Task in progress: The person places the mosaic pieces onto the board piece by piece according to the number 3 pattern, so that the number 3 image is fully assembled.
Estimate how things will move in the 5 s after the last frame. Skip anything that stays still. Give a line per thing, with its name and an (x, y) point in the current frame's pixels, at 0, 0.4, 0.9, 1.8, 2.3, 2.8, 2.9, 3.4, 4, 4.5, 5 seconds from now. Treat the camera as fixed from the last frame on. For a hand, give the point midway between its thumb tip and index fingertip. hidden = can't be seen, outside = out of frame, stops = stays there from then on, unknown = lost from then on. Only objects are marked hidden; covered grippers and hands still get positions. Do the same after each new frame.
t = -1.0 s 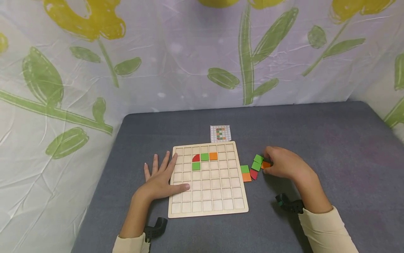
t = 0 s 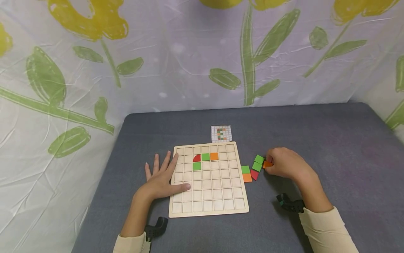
orange square tile: (268, 164) (266, 164) (251, 166) (240, 170) (231, 171) (223, 173) (221, 174) (215, 175) (206, 176) (200, 177) (198, 178)
right hand: (265, 167) (263, 166) (248, 168) (236, 172) (229, 172) (221, 173) (219, 174) (214, 176) (206, 177) (200, 178) (198, 179)

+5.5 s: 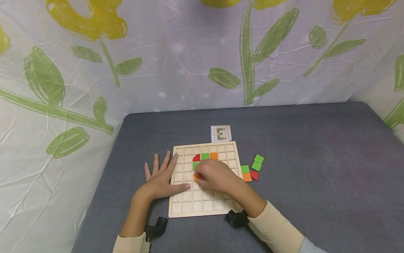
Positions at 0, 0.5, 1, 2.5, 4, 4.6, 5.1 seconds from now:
green square tile: (259, 159) (259, 159) (259, 159) (256, 157) (246, 153) (238, 158) (231, 163)
right hand: (198, 179) (195, 178) (199, 181) (256, 159) (243, 155) (235, 159) (231, 165)

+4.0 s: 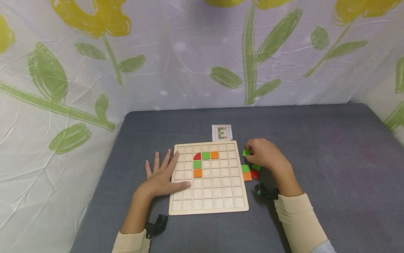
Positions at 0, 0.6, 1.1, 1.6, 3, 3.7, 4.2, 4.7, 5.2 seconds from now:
green square tile: (246, 153) (239, 157) (232, 162) (226, 166) (213, 171) (209, 172) stops
right hand: (243, 154) (236, 158) (231, 164) (227, 168) (214, 172) (208, 174) stops

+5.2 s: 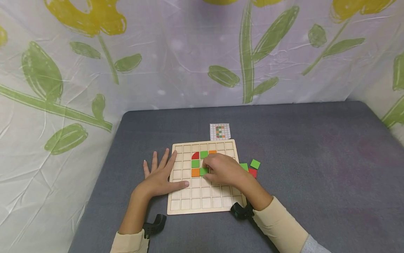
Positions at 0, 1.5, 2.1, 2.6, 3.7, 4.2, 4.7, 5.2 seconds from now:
green square tile: (255, 164) (255, 164) (255, 164) (255, 164) (254, 155) (247, 152) (241, 152) (228, 164)
right hand: (204, 174) (205, 171) (225, 159) (247, 158) (256, 156) (248, 156) (238, 154) (228, 166)

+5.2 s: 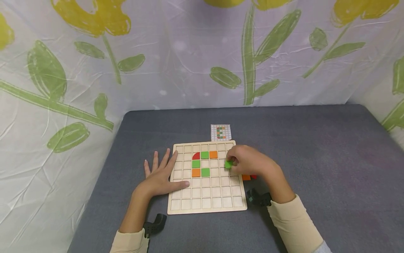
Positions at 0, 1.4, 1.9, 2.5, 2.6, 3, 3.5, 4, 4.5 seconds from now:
green square tile: (229, 164) (206, 182) (200, 183) (198, 184) stops
right hand: (228, 167) (207, 183) (202, 184) (200, 185) (199, 185) (198, 184) (202, 184) (231, 178) (252, 176)

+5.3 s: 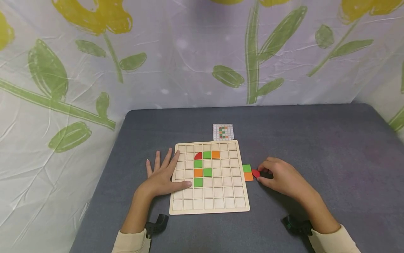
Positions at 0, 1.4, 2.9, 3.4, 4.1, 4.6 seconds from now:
red quarter-circle tile: (256, 174) (257, 180) (243, 188) (236, 190) (228, 191) (223, 192)
right hand: (254, 176) (256, 183) (242, 190) (236, 191) (228, 192) (222, 192)

